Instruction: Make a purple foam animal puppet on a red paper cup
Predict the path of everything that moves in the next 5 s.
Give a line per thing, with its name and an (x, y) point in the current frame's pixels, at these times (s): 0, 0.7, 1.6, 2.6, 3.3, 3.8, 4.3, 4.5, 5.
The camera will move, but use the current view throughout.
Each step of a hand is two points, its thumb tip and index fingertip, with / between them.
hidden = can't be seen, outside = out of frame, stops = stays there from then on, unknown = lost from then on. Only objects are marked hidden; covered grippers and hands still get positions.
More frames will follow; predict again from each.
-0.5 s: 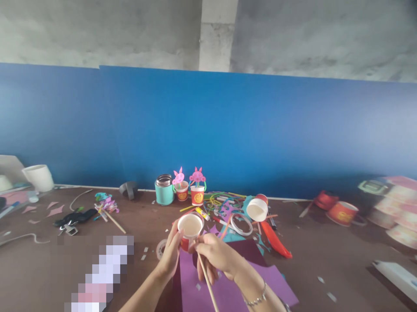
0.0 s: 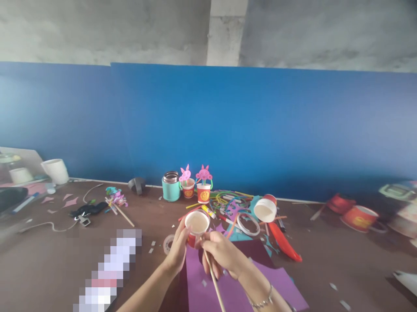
wooden stick: (214, 277) (216, 276) (216, 274) (218, 274) (219, 274) (221, 272) (224, 272) (224, 272) (226, 266)
left hand: (191, 224)/(195, 215) (201, 228)/(194, 212) (202, 230)/(197, 213) (194, 229)/(197, 213) (199, 229)/(198, 214) stops
right hand: (201, 247)/(194, 247) (201, 242)/(194, 249) (201, 241)/(196, 249) (204, 242)/(195, 245) (198, 233)/(196, 243) (199, 229)/(199, 239) stops

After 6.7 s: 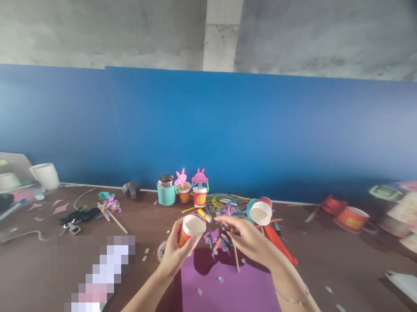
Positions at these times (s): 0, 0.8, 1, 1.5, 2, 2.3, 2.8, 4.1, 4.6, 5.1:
red paper cup: (192, 231) (195, 235) (195, 235) (195, 235) (196, 236) (195, 236) (198, 241) (193, 238) (189, 238) (192, 231)
wooden stick: (235, 253) hidden hidden hidden hidden hidden hidden hidden (224, 215) (232, 260)
black-handled scissors: (214, 245) (209, 255) (209, 256) (209, 256) (208, 257) (209, 257) (211, 253) (216, 267) stops
left hand: (196, 234)/(191, 220) (203, 244)/(199, 224) (202, 244)/(198, 224) (202, 245)/(198, 224) (203, 244)/(198, 224) (203, 244)/(198, 224) (208, 250)/(204, 229) (189, 229)/(194, 221) (187, 230)/(196, 230) (197, 239)/(183, 221)
right hand: (229, 235)/(214, 221) (216, 242)/(200, 230) (216, 241)/(200, 230) (217, 242)/(200, 230) (218, 247)/(201, 233) (218, 246)/(201, 233) (216, 244)/(201, 232) (235, 238)/(232, 225) (229, 220)/(224, 221) (227, 253)/(222, 256)

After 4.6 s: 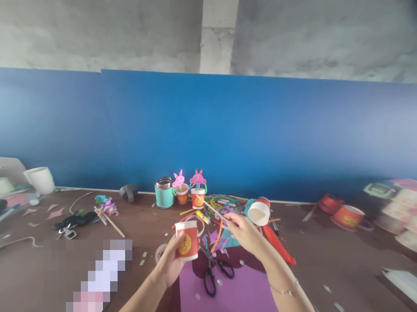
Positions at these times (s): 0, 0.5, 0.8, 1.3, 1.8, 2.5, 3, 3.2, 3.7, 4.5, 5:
red paper cup: (187, 241) (190, 233) (189, 233) (189, 233) (191, 234) (188, 232) (186, 233) (186, 232) (186, 233) (197, 242) (193, 239)
wooden stick: (222, 217) (231, 262) (228, 264) (221, 264) (217, 267) (217, 265) (213, 263) (215, 265) (214, 267) (192, 271) (173, 234)
left hand: (184, 232)/(194, 232) (195, 242)/(181, 223) (194, 239)/(180, 222) (192, 238)/(182, 222) (193, 239)/(187, 225) (191, 238)/(183, 223) (194, 238)/(181, 220) (194, 237)/(181, 221) (192, 237)/(180, 221) (209, 254)/(200, 229) (205, 246)/(199, 229)
right hand: (227, 221)/(222, 223) (224, 255)/(220, 258) (218, 255)/(217, 260) (214, 257)/(213, 262) (211, 259)/(210, 263) (210, 255)/(208, 260) (208, 251)/(204, 261) (208, 252)/(207, 264) (207, 253)/(204, 262) (211, 216)/(213, 236) (206, 220)/(205, 227)

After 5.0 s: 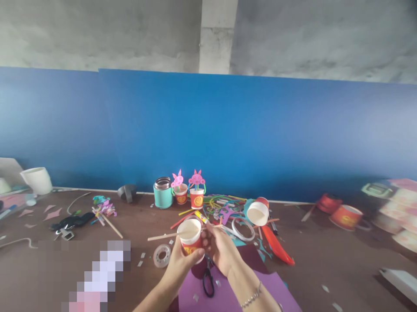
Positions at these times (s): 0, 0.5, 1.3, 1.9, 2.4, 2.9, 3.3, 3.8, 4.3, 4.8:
red paper cup: (191, 239) (186, 238) (179, 233) (178, 230) (177, 231) (177, 229) (187, 236) (190, 239) (188, 237) (189, 245)
wooden stick: (171, 235) (223, 217) (203, 225) (203, 222) (202, 225) (239, 235) (216, 232) (224, 241) (214, 238) (221, 269)
left hand: (203, 246)/(198, 230) (194, 236)/(186, 221) (186, 229)/(180, 223) (179, 225)/(183, 224) (182, 227)/(180, 219) (174, 223)/(181, 223) (185, 232)/(193, 229) (194, 238)/(191, 219) (197, 244)/(187, 222) (197, 248)/(179, 225)
right hand: (205, 220)/(204, 228) (227, 207)/(227, 215) (211, 226)/(204, 233) (214, 222)/(208, 228) (210, 225)/(205, 233) (248, 214)/(236, 227) (204, 227)/(204, 235) (204, 229)/(201, 232) (199, 226)/(202, 236) (203, 238)/(209, 243)

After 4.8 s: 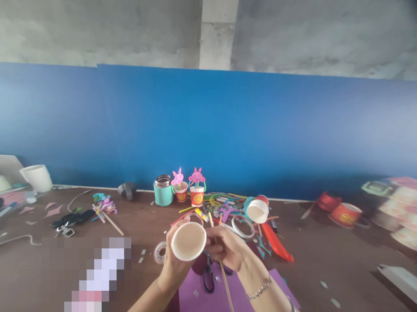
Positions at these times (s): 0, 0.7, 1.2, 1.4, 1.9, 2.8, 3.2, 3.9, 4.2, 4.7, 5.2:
red paper cup: (189, 242) (191, 240) (192, 236) (194, 241) (193, 238) (185, 235) (183, 231) (176, 228) (178, 228) (178, 228) (171, 225)
wooden stick: (222, 266) (227, 232) (232, 237) (234, 258) (232, 255) (244, 263) (252, 268) stops
black-handled scissors: (210, 271) (210, 271) (210, 271) (210, 271) (210, 271) (210, 271) (206, 267) (188, 271) (183, 264) (181, 261) (188, 242)
left hand: (198, 245)/(180, 223) (192, 237)/(194, 225) (201, 244)/(191, 221) (202, 246)/(190, 224) (202, 246)/(191, 225) (185, 230)/(190, 227) (180, 224)/(187, 224) (172, 220)/(181, 225) (174, 221)/(183, 227) (175, 221)/(185, 226) (174, 220)/(181, 222)
right hand: (204, 236)/(209, 240) (209, 231)/(202, 233) (209, 232)/(210, 239) (210, 237)/(213, 239) (212, 239)/(211, 240) (222, 241)/(216, 229) (215, 262)/(205, 236) (205, 264)/(188, 255) (199, 258)/(185, 248) (199, 258)/(184, 249) (194, 246)/(185, 242)

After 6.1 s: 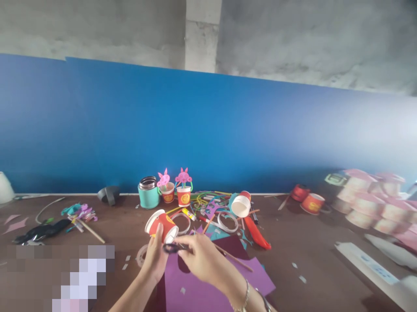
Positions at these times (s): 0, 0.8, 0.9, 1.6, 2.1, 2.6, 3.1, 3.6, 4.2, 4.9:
red paper cup: (162, 227) (165, 228) (165, 228) (164, 226) (164, 228) (166, 226) (167, 223) (164, 227) (165, 228) (169, 223)
black-handled scissors: (175, 247) (180, 247) (184, 239) (192, 233) (174, 247) (174, 247) (187, 236) (176, 237) (179, 233) (182, 228)
right hand: (184, 250)/(172, 245) (184, 250)/(174, 253) (182, 245)/(174, 250) (180, 237)/(172, 238) (180, 248)/(171, 245) (181, 245)/(175, 234) (181, 237)/(176, 244) (179, 241)/(180, 251) unknown

